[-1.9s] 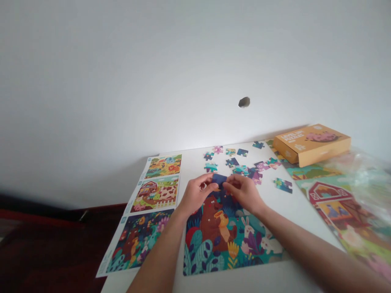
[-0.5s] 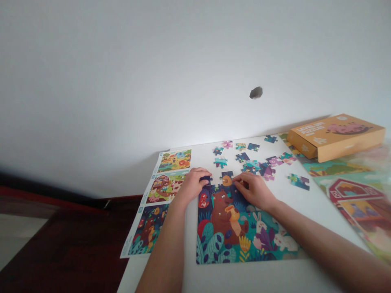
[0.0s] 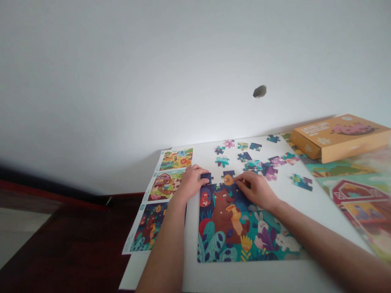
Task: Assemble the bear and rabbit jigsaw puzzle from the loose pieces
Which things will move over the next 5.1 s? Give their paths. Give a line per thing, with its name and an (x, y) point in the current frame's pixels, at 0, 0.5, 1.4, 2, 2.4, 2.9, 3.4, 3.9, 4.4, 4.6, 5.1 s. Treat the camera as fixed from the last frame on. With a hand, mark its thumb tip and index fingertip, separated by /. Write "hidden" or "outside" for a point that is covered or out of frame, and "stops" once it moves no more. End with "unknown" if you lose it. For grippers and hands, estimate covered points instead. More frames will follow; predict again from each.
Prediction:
purple puzzle piece: (269, 171) (269, 171) (269, 171) (269, 171) (269, 171) (270, 167) (234, 182) (215, 174) (215, 173) (208, 166) (213, 159)
left hand: (207, 180)/(210, 174) (208, 179)/(210, 179) (211, 179)/(215, 175) (212, 177)/(214, 174) (212, 176)/(213, 173) (210, 174)/(213, 173) (226, 178)/(231, 175) (209, 170)/(214, 169) (207, 169)/(212, 168) (201, 167)/(204, 163) (217, 173)/(219, 171)
right hand: (239, 182)/(235, 183) (238, 182)/(235, 184) (238, 192)/(232, 189) (283, 160)/(281, 159) (294, 165)/(297, 162) (268, 174)/(271, 169) (238, 180)/(235, 184) (243, 184)/(235, 183) (242, 187)/(235, 187) (241, 187)/(235, 188) (253, 175)/(248, 173)

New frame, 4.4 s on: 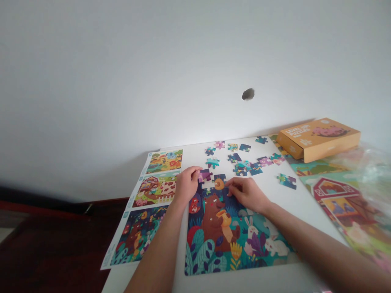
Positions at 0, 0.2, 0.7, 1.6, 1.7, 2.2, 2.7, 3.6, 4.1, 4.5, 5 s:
purple puzzle piece: (205, 175) (198, 168) (203, 162) stops
turquoise patterned puzzle piece: (243, 165) (243, 165) (243, 165) (247, 160) stops
left hand: (198, 171)/(203, 170) (192, 170)/(194, 166) (207, 175)/(210, 173) (209, 181)/(214, 175) (209, 181)/(214, 175) (210, 181)/(214, 175) (202, 177)/(211, 173) stops
right hand: (232, 188)/(225, 188) (231, 189)/(225, 190) (243, 176)/(238, 174) (246, 169)/(245, 163) (246, 169)/(245, 163) (252, 161)/(255, 162) (262, 165)/(258, 162) (290, 163)/(286, 160) (274, 161)/(282, 161) (276, 157)/(282, 153) (270, 161)/(276, 163)

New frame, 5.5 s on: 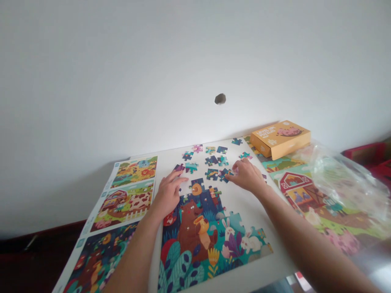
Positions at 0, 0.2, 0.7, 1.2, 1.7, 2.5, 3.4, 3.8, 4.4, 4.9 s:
green and navy puzzle piece: (259, 179) (259, 179) (259, 179) (259, 179) (252, 172) (235, 209) (246, 217) (247, 218) (246, 217) (233, 197)
left hand: (177, 185)/(188, 179) (178, 184)/(186, 178) (181, 182)/(187, 176) (183, 181)/(188, 178) (183, 181)/(187, 178) (185, 182)/(190, 179) stops
right hand: (227, 176)/(234, 171) (223, 180)/(232, 171) (228, 170)/(222, 167) (253, 161)/(252, 156) (252, 173)/(252, 168) (231, 204)/(225, 200) (242, 216)/(239, 211) (242, 215)/(239, 210) (241, 213)/(239, 208) (233, 187)/(230, 190)

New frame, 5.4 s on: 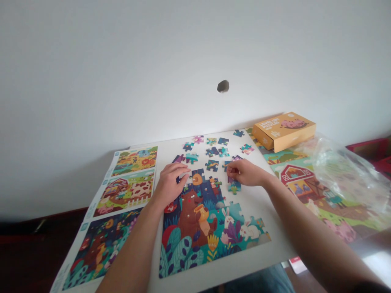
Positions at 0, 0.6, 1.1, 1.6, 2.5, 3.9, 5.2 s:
turquoise patterned puzzle piece: (224, 151) (224, 151) (224, 151) (225, 153) (200, 177) (181, 160) (186, 148)
green and navy puzzle piece: (234, 186) hidden hidden (242, 177) stops
left hand: (188, 174)/(191, 172) (188, 175)/(193, 173) (188, 176)/(192, 173) (188, 177)/(192, 172) (198, 180)/(201, 170) (176, 167)/(175, 159) (170, 174)/(182, 165)
right hand: (234, 176)/(231, 178) (214, 172)/(212, 163) (224, 163)/(223, 160) (227, 158)/(226, 154) (210, 180)/(210, 184) (213, 175)/(209, 176) (206, 155)/(204, 148)

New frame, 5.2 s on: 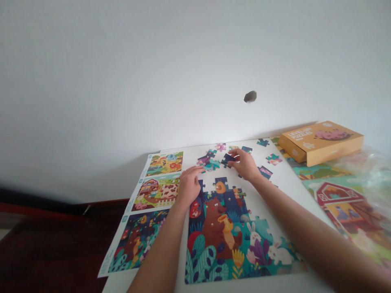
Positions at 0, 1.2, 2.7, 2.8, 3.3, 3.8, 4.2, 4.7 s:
navy blue edge puzzle piece: (229, 160) (205, 184) (203, 183) (203, 183) hidden hidden hidden hidden
left hand: (195, 179)/(206, 171) (196, 178)/(206, 171) (228, 218)/(233, 194) (228, 219)/(233, 195) (225, 216)/(232, 195) (225, 216)/(232, 196) unknown
right hand: (229, 163)/(227, 155) (210, 181)/(210, 178) (247, 178)/(242, 177) (247, 177)/(243, 177) (266, 172)/(270, 164) (266, 166)/(268, 160) (267, 161)/(268, 160) (266, 161)/(268, 157)

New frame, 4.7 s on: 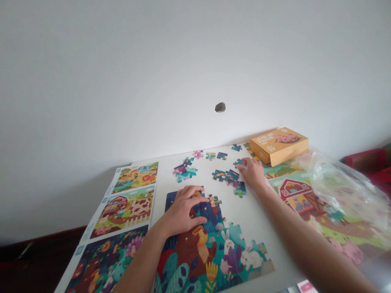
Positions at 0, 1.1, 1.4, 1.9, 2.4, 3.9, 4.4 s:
dark teal puzzle piece: (236, 147) (236, 147) (234, 151) (209, 181) (206, 187) stops
left hand: (205, 220)/(209, 203) (206, 221)/(209, 199) (203, 212)/(204, 186) (204, 208)/(200, 179) (204, 207)/(205, 184) (195, 194)/(203, 188) (196, 195)/(204, 191)
right hand: (240, 165)/(242, 161) (237, 154)/(237, 149) (236, 153)/(237, 149) (215, 183)/(213, 177) (213, 181)/(213, 186) (212, 180)/(207, 182) (212, 181)/(208, 183)

